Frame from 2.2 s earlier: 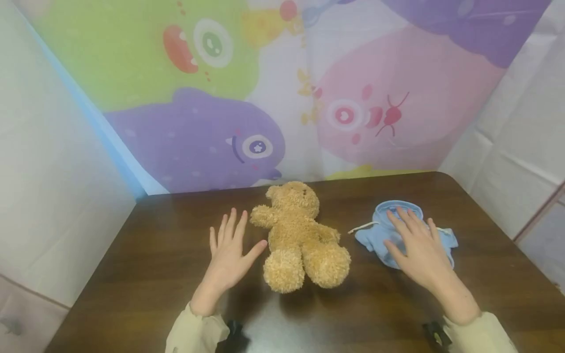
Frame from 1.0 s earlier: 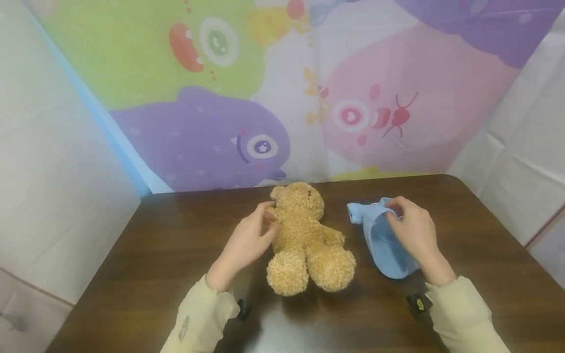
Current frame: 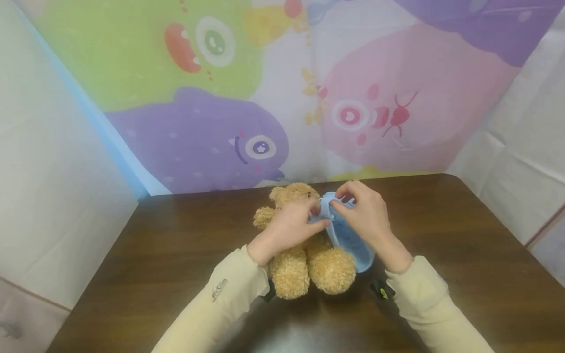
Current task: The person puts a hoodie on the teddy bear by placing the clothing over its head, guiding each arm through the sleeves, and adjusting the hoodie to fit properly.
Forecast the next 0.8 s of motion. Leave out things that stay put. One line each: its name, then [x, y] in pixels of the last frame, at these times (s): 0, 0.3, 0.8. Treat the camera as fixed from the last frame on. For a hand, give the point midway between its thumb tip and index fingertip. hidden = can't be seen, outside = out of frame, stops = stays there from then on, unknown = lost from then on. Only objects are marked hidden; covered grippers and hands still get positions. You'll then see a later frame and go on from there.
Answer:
small light blue hoodie: [348, 233] [344, 234] [333, 226]
left hand: [321, 215] [324, 213] [307, 204]

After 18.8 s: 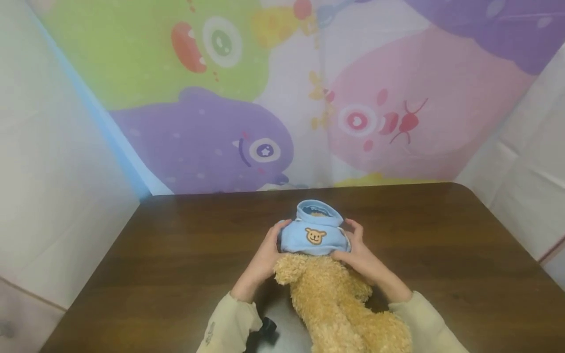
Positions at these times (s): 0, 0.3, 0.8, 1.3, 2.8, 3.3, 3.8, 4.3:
tan teddy bear: [327, 289] [325, 291] [327, 291] [320, 288] [313, 291] stops
small light blue hoodie: [314, 233] [313, 234] [314, 237] [315, 239] [312, 250] [312, 253] [318, 255] [315, 259]
left hand: [291, 233] [291, 237] [288, 238] [286, 246] [301, 248] [301, 252] [289, 233] [288, 237]
right hand: [332, 234] [326, 236] [328, 238] [328, 242] [321, 246] [322, 255] [328, 226] [326, 239]

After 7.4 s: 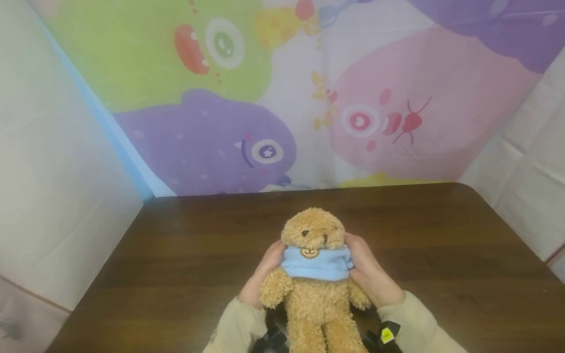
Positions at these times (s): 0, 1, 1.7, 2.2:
tan teddy bear: [318, 290] [321, 299] [319, 282] [317, 279]
small light blue hoodie: [317, 264] [320, 274] [319, 256] [318, 252]
right hand: [331, 232] [332, 224] [340, 221] [337, 218]

